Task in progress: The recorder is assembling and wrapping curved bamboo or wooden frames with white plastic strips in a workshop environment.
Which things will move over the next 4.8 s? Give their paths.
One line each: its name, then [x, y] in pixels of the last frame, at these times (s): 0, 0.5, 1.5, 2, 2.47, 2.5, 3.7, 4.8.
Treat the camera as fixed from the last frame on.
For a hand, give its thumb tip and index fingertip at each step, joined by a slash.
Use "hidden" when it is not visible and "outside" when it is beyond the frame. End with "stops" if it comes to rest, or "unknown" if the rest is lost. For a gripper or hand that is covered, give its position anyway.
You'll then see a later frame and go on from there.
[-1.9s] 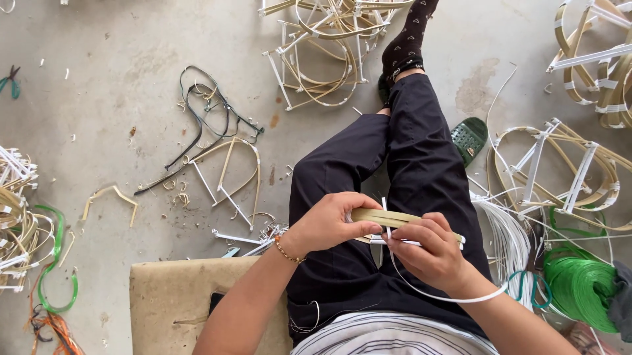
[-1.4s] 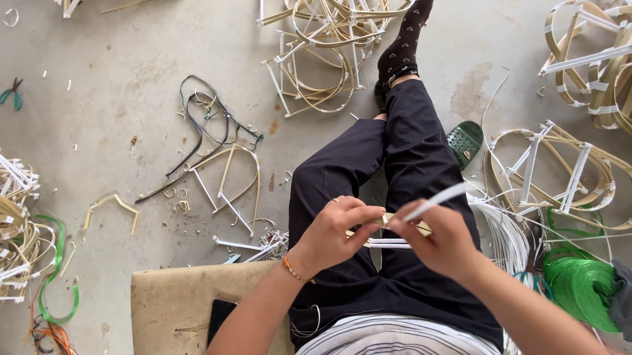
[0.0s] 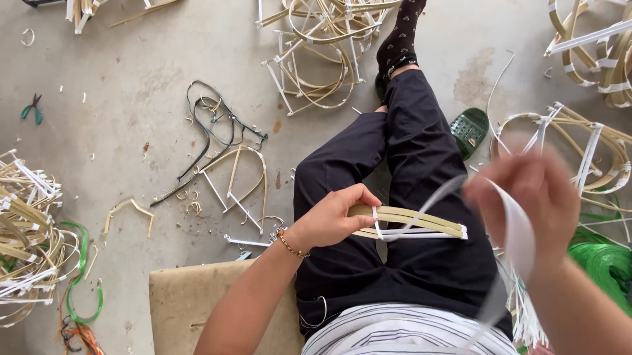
curved bamboo frame with white crossbars: [405, 221] [405, 220] [409, 231] [408, 229] [401, 232] [402, 231] [401, 230] [354, 172]
white plastic strip: [474, 187] [404, 282] [331, 188] [360, 269] [381, 211] [380, 210] [441, 224] [481, 184]
left hand: [373, 220]/[375, 207] [374, 222]/[376, 209] [377, 236]/[380, 217] [374, 232]/[376, 220] [375, 244]/[378, 229] [376, 244]/[378, 228] [380, 242]/[382, 222] [346, 207]/[360, 203]
right hand: [433, 231]/[426, 208] [378, 263]/[382, 250] [391, 194]/[403, 206] [379, 263]/[377, 255] [383, 196]/[385, 205] [381, 193]/[382, 204] [382, 199]/[388, 206] [572, 190]/[552, 192]

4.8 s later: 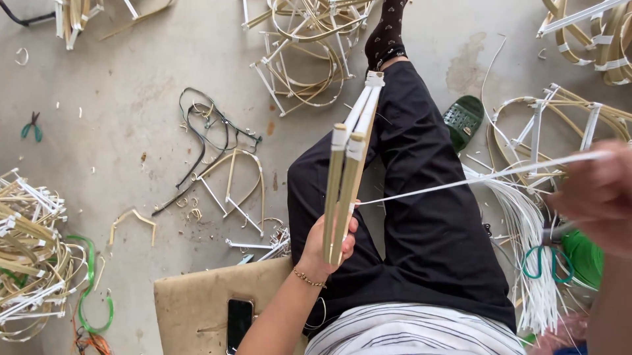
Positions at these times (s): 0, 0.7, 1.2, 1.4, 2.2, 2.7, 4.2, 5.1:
curved bamboo frame with white crossbars: [348, 173] [389, 185] [390, 183] [386, 187] [383, 187] [383, 189] [352, 176] [289, 152]
white plastic strip: [479, 178] [454, 150] [453, 167] [456, 155] [454, 166] [460, 187] [442, 170] [399, 258]
left hand: [341, 209]/[356, 204] [370, 220]/[383, 229] [371, 218]/[385, 227] [375, 222]/[386, 228] [372, 221]/[384, 226] [373, 223]/[382, 229] [364, 211]/[377, 218] [325, 181]/[333, 177]
right hand: [576, 181]/[554, 184] [399, 192]/[402, 180] [389, 203]/[389, 192] [392, 194]/[392, 188] [388, 206]/[387, 198] [388, 214]/[385, 200] [387, 243]/[368, 234] [479, 324]/[483, 327]

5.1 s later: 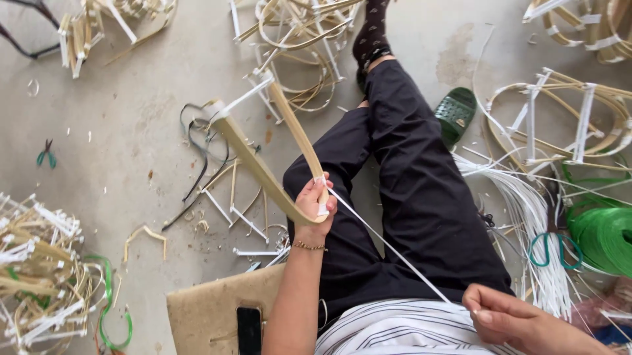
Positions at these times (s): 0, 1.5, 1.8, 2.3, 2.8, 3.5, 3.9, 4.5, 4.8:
curved bamboo frame with white crossbars: [281, 153] [361, 191] [363, 186] [367, 183] [363, 140] [359, 163] [379, 154] [390, 205] [367, 192]
white plastic strip: [393, 251] [460, 265] [463, 274] [474, 274] hidden hidden hidden hidden hidden
white plastic strip: hidden hidden hidden hidden hidden [628, 209] outside outside [480, 131]
teal-handled scissors: [554, 237] [509, 251] [496, 238] [484, 242] [550, 235] [527, 232] [527, 232] hidden hidden
left hand: [318, 180]/[326, 175] [427, 211]/[436, 209] [425, 209]/[436, 208] [426, 207]/[437, 207] [346, 180]/[365, 185] [345, 203]/[340, 199] [372, 192]/[369, 192] [347, 211]/[355, 182] [295, 178]/[318, 182]
right hand: [475, 312]/[480, 316] [487, 266]/[497, 237] [464, 255]/[475, 222] [457, 250]/[468, 224] [532, 250]/[549, 236] [550, 188]/[554, 190] [567, 188]/[582, 180] [602, 145]/[572, 144] [420, 127]/[408, 121]

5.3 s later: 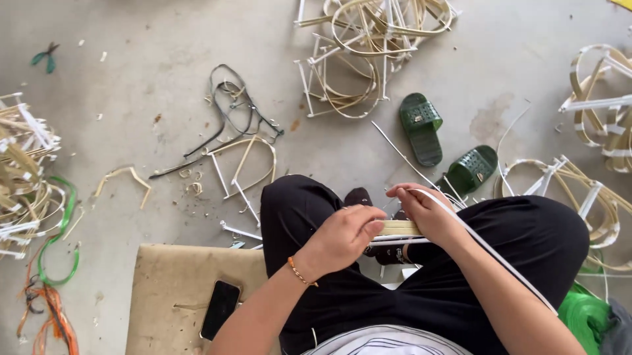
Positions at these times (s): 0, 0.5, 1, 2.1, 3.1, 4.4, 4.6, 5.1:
curved bamboo frame with white crossbars: [395, 231] [404, 233] [395, 232] [390, 236] [404, 242] [400, 242] [393, 237] [384, 236]
white plastic strip: [484, 247] [477, 305] [416, 310] [380, 232] [381, 180] [364, 174] [387, 200] [465, 258]
left hand: [381, 225]/[380, 219] [378, 240]/[376, 227] [378, 238]/[382, 225] [374, 239]/[379, 224] [381, 254]/[379, 226] [376, 252]/[380, 235] [375, 242]/[377, 226] [377, 243]/[377, 229]
right hand: [400, 190]/[390, 193] [411, 269]/[414, 262] [384, 244]/[386, 243] [396, 229]/[396, 224] [375, 200]/[384, 215] [370, 213]/[381, 225] [395, 219]/[398, 220] [388, 256]/[391, 247]

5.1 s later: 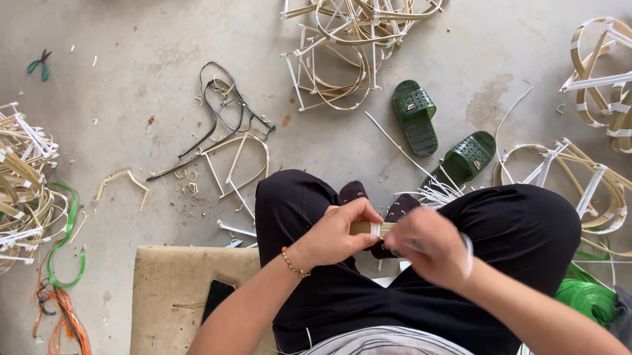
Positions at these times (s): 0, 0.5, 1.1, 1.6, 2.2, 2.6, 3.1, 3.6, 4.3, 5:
curved bamboo frame with white crossbars: [383, 231] [399, 233] [393, 183] [385, 171] [380, 176] [377, 177] [367, 175] [362, 176] stops
white plastic strip: [466, 251] [376, 174] [380, 206] [358, 205] [356, 205] [353, 206] hidden hidden hidden hidden
left hand: [376, 238]/[376, 223] [367, 234]/[384, 220] [356, 203]/[366, 205] [351, 202]/[369, 206] [350, 204]/[365, 211] [348, 205]/[363, 211] [342, 203]/[355, 210] [344, 207]/[356, 212] [341, 202]/[354, 208] [341, 203]/[354, 209]
right hand: [386, 251]/[389, 242] [375, 207]/[385, 220] [406, 216]/[400, 214] [376, 190]/[373, 185] [365, 204]/[365, 192] [364, 208]/[362, 197] [363, 207]/[359, 194] [359, 206]/[354, 195] [358, 203]/[358, 194] [355, 208]/[354, 196]

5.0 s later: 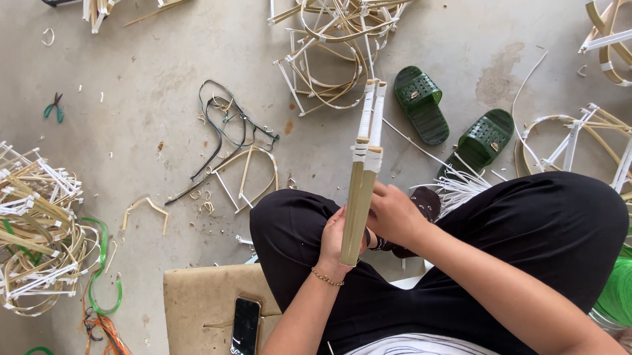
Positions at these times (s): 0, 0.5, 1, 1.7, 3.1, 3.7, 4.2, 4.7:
curved bamboo frame with white crossbars: [362, 179] [382, 179] [376, 177] [407, 175] [319, 153] [381, 187] [398, 196] [404, 118]
white plastic strip: hidden [360, 185] [360, 187] [362, 193] [382, 215] [515, 276] [562, 282] hidden
teal-handled scissors: hidden hidden hidden hidden [596, 269] [561, 271] [523, 267] [515, 264]
left hand: [348, 206]/[362, 212] [347, 203]/[362, 209] [347, 202]/[361, 206] [341, 200]/[355, 202] [331, 167]/[343, 172] [448, 198]/[455, 192] [490, 207]/[500, 212] [395, 196]/[402, 181]
right hand: [361, 212]/[359, 200] [357, 203]/[361, 196] [358, 204]/[360, 197] [359, 230]/[358, 216] [612, 267]/[605, 259] [544, 288]/[573, 268] [499, 289]/[523, 243] [526, 282]/[528, 259]

